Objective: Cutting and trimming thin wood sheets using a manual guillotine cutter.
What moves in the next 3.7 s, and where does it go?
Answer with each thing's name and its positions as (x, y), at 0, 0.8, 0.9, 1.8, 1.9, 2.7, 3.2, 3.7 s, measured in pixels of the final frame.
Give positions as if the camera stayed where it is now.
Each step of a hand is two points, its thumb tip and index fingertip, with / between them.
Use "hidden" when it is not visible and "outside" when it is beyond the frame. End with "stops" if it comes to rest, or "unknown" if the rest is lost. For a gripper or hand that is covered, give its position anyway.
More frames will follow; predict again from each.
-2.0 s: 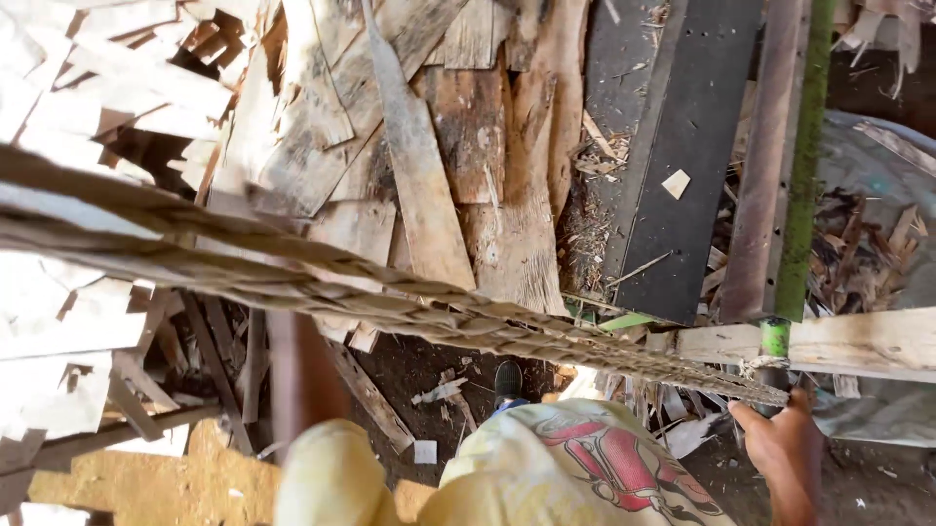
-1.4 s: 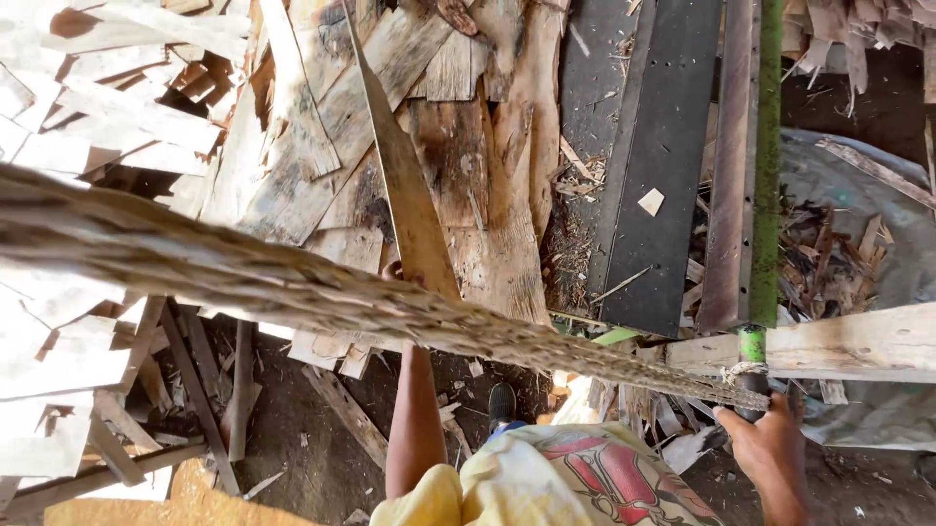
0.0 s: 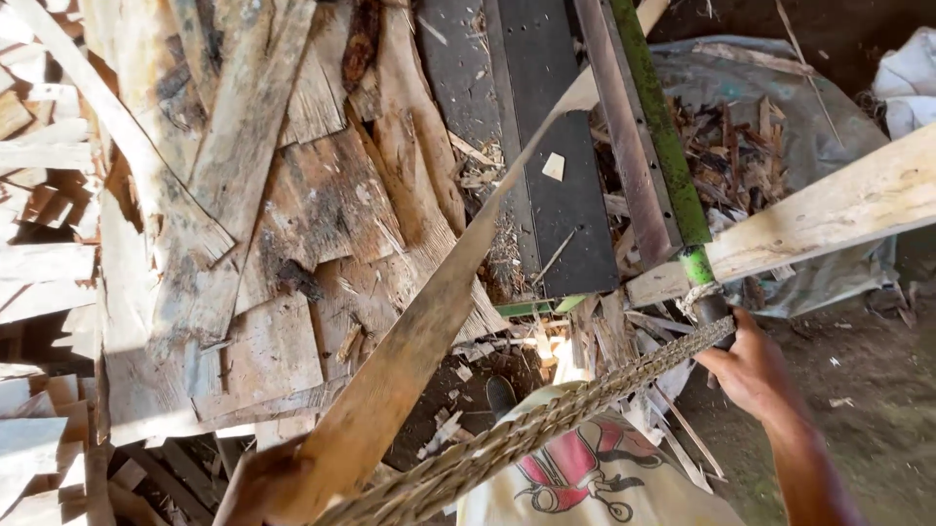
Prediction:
green guillotine blade arm with handle: (646, 131) (708, 111) (692, 124) (671, 141) (668, 139) (650, 153) (664, 152) (639, 156)
tan veneer strip: (431, 314) (523, 219) (525, 217) (578, 184) (580, 181) (588, 156) (582, 157) (570, 165)
left hand: (358, 404)/(357, 388) (455, 212)/(461, 193) (457, 210)/(463, 191) (575, 241)/(565, 228) (584, 235)/(571, 225) (591, 217)/(568, 204) (583, 218)/(566, 208) (573, 227)/(558, 212)
right hand: (694, 347)/(709, 322) (761, 327)/(785, 275) (741, 333)/(758, 289) (697, 357)/(717, 315) (693, 356)/(716, 314) (683, 360)/(699, 317) (704, 354)/(724, 319) (668, 351)/(691, 322)

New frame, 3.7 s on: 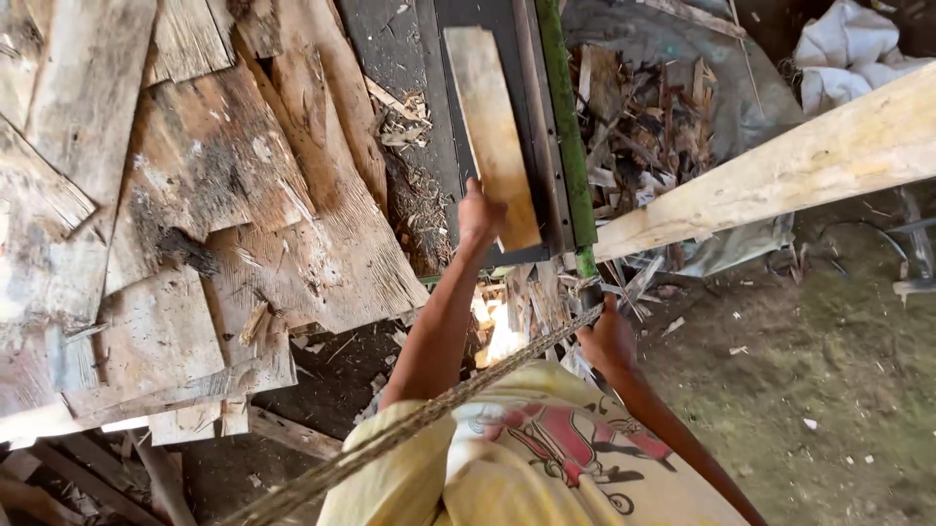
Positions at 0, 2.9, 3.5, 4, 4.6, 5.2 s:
green guillotine blade arm with handle: (556, 131) (575, 51) (517, 7) (537, 81) (559, 122) (563, 146)
wide dark-speckled veneer sheet: (85, 117) (205, 217) (263, 208) (276, 252) (310, 325) (296, 329)
left hand: (494, 206)/(478, 190) (280, 336)/(243, 306) (260, 292)/(248, 279) (255, 294)/(241, 264) (241, 385)/(237, 350) (145, 440)/(156, 401)
right hand: (585, 327)/(606, 297) (662, 291)/(682, 289) (633, 303)/(658, 284) (603, 347)/(627, 324) (593, 348)/(616, 319) (609, 363)/(619, 334)

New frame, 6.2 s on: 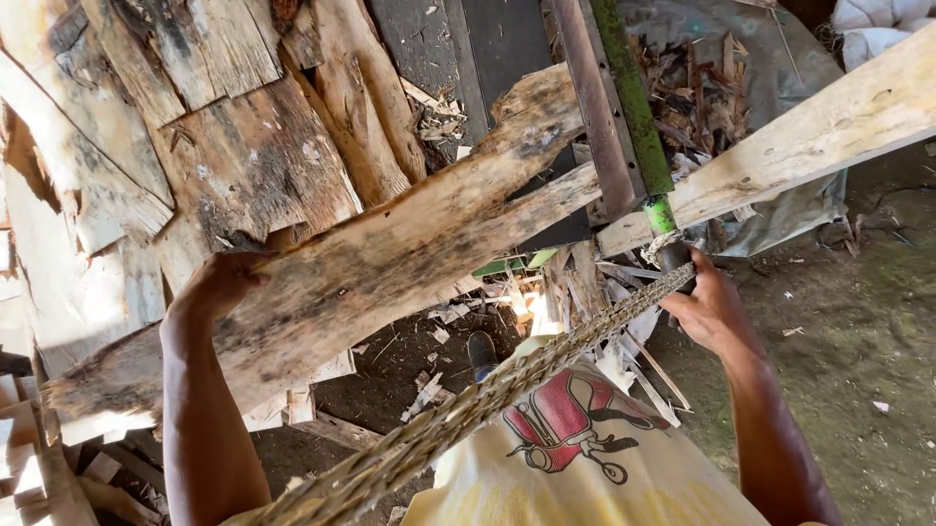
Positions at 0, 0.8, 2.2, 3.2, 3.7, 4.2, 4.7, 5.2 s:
green guillotine blade arm with handle: (614, 102) (606, 94) (609, 95) (606, 100) (612, 104) (606, 99) (611, 85) (602, 80)
wide dark-speckled veneer sheet: (358, 270) (415, 208) (494, 146) (395, 182) (416, 185) (369, 176) (485, 80) (493, 83)
left hand: (271, 278)/(272, 255) (355, 188)/(362, 169) (469, 188)/(457, 180) (483, 192)/(485, 196) (489, 197)/(490, 199) (449, 202)/(419, 186) (560, 117)/(513, 98) (503, 184)/(463, 143)
right hand: (659, 293)/(672, 254) (679, 291)/(686, 249) (660, 297)/(671, 266) (655, 303)/(670, 267) (670, 303)/(688, 265) (663, 306)/(673, 273) (657, 302)/(677, 268) (658, 301)/(675, 261)

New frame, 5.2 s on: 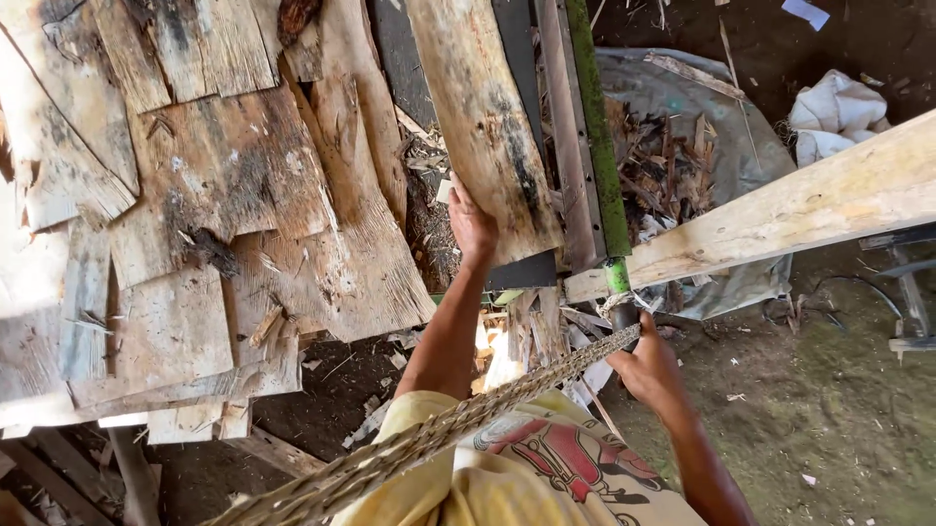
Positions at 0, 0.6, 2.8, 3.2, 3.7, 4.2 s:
green guillotine blade arm with handle: (582, 139) (574, 138) (549, 49) (530, 78) (530, 45) (516, 32)
wide dark-speckled veneer sheet: (483, 124) (500, 119) outside stops
left hand: (480, 219)/(447, 175) (472, 204)/(460, 160) outside (362, 384)/(332, 354) (314, 377)/(299, 357) (168, 243)/(102, 237)
right hand: (612, 351)/(632, 315) (607, 356)/(619, 316) (616, 331)/(631, 320) (589, 352)/(611, 338) (613, 324)/(633, 311) (515, 351)/(545, 328)

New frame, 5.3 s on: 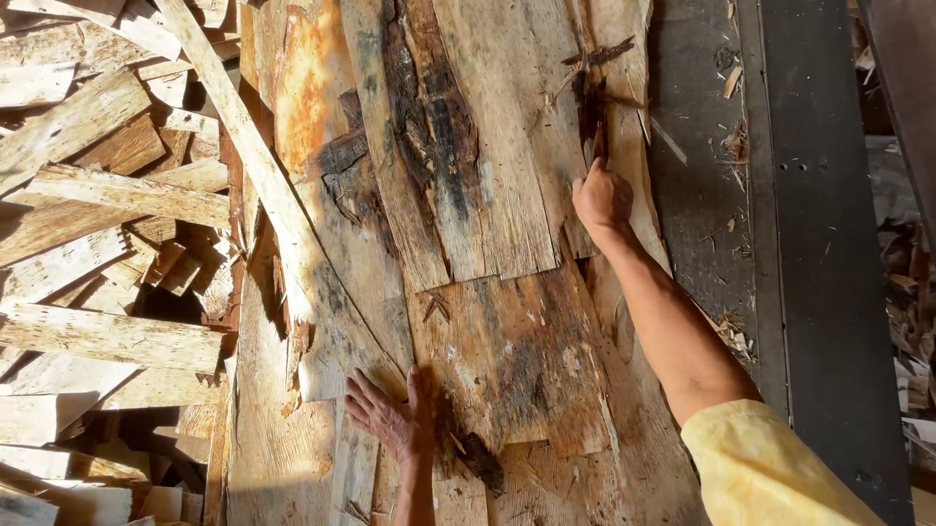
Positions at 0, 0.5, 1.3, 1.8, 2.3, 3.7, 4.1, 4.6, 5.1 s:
green guillotine blade arm with handle: (910, 117) (910, 117) (910, 117) (910, 117) (910, 117) outside outside outside outside
long narrow pale veneer strip: (278, 197) (278, 197) (391, 260) (457, 312) (576, 277) (810, 258) (806, 253) (827, 287) (833, 331)
dark brown bark chunk: (589, 117) (877, 175) hidden hidden hidden hidden hidden hidden hidden
left hand: (415, 368)/(352, 372) (404, 373)/(335, 380) outside/(464, 508) outside/(482, 488) outside/(624, 514) outside/(867, 498) outside/(853, 463) outside/(878, 502) outside
right hand: (583, 179)/(593, 182) (876, 223)/(871, 188) (516, 476)/(516, 433) outside/(590, 508) outside outside outside outside outside

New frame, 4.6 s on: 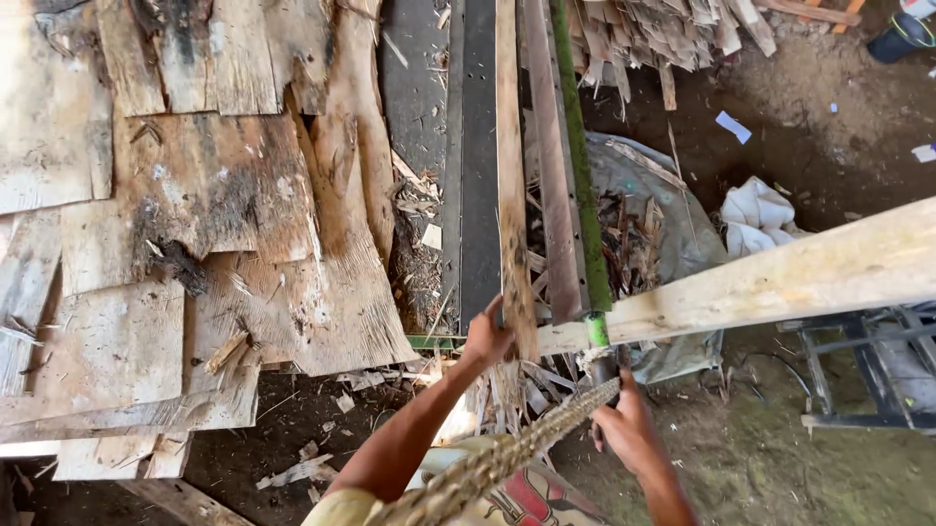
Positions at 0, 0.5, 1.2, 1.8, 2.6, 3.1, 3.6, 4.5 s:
green guillotine blade arm with handle: (566, 168) (576, 160) (562, 164) (548, 189) (554, 205) (555, 221) (538, 221) (576, 174)
long narrow pale veneer strip: (512, 183) (505, 206) (505, 211) (510, 225) (512, 205) (509, 219) (506, 217) (501, 227)
left hand: (502, 329)/(501, 293) (498, 391)/(491, 347) (507, 381)/(493, 339) (513, 386)/(500, 344) (500, 301)/(495, 267) (496, 297)/(487, 261) (498, 299)/(488, 261) (484, 371)/(484, 370)
right hand: (592, 402)/(600, 374) (611, 399)/(620, 354) (592, 397)/(604, 357) (566, 406)/(581, 373) (568, 403)/(594, 367) (574, 403)/(597, 365) (544, 402)/(563, 376) (563, 393)/(544, 391)

